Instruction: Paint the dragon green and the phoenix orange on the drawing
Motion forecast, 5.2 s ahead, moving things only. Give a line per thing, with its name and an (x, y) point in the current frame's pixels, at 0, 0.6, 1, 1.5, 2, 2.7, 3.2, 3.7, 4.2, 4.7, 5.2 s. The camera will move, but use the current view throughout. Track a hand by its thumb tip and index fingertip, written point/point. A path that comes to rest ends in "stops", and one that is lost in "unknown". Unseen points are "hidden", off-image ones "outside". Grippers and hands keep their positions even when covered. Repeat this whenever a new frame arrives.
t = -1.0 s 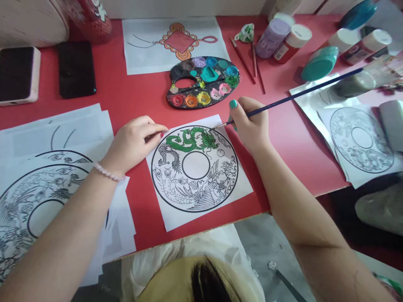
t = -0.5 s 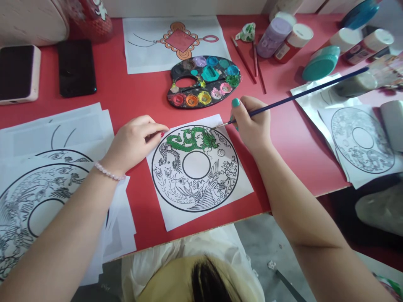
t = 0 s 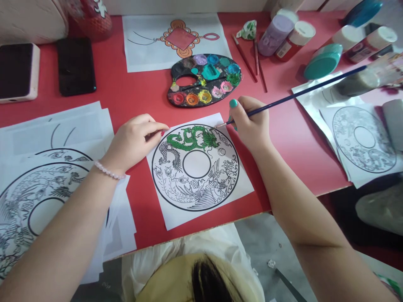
long blue paintbrush: (289, 96) (295, 92) (292, 92) (287, 103) (285, 104) (285, 106) (278, 105) (274, 105) (272, 109) (276, 103) (279, 102)
dragon and phoenix drawing, partly painted green: (196, 164) (196, 164) (196, 164) (196, 164) (196, 164) (196, 164) (196, 164) (196, 164) (196, 164) (196, 164) (181, 154)
left hand: (161, 131)/(168, 130) (161, 132)/(169, 131) (162, 132)/(169, 131) (161, 132)/(168, 131) (161, 131)/(169, 132) (162, 131)/(168, 131) (162, 131)/(168, 131) (162, 130)/(168, 130) (18, 66)/outside (139, 154)/(138, 126) (142, 152)/(142, 126)
right hand: (230, 99)/(235, 120) (232, 97)/(240, 120) (232, 99)/(235, 118) (227, 104)/(235, 122) (226, 104)/(235, 122) (226, 103)/(235, 123) (225, 105)/(236, 126) (225, 105)/(241, 125) (231, 101)/(237, 125) (238, 95)/(236, 120) (248, 90)/(241, 117)

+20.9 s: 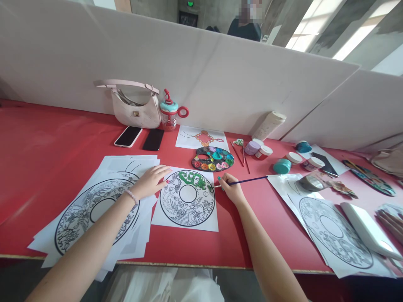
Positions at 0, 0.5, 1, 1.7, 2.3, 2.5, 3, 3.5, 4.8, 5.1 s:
long blue paintbrush: (239, 182) (239, 182) (240, 182) (240, 182) (240, 181) (240, 181) (245, 180) (243, 182) (243, 172) (245, 172)
right hand: (219, 179)/(227, 185) (219, 179)/(228, 185) (220, 179)/(228, 185) (218, 179)/(226, 186) (218, 179)/(226, 186) (218, 179)/(225, 186) (221, 174)/(230, 184) (235, 170)/(228, 170) (239, 171)/(237, 168) (240, 171)/(237, 168)

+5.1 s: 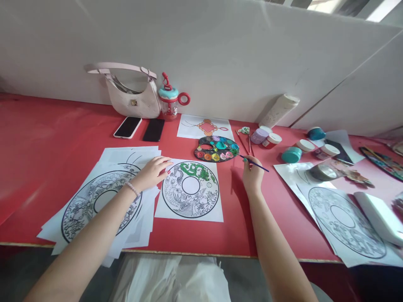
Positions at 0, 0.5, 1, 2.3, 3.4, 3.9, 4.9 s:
long blue paintbrush: (251, 162) (253, 161) (253, 160) (262, 161) (260, 165) (252, 176) (207, 188)
dragon and phoenix drawing, partly painted green: (191, 185) (191, 185) (191, 185) (191, 185) (191, 186) (199, 193) (197, 185)
left hand: (169, 171)/(174, 165) (169, 171)/(174, 165) (169, 171)/(174, 165) (168, 171)/(174, 165) (168, 173)/(175, 169) (176, 184)/(180, 170) (174, 180)/(178, 170)
right hand: (246, 160)/(243, 158) (247, 159)/(243, 157) (249, 159)/(245, 156) (254, 158)/(250, 156) (246, 160)/(250, 160) (234, 167)/(240, 167) (201, 186)/(204, 185)

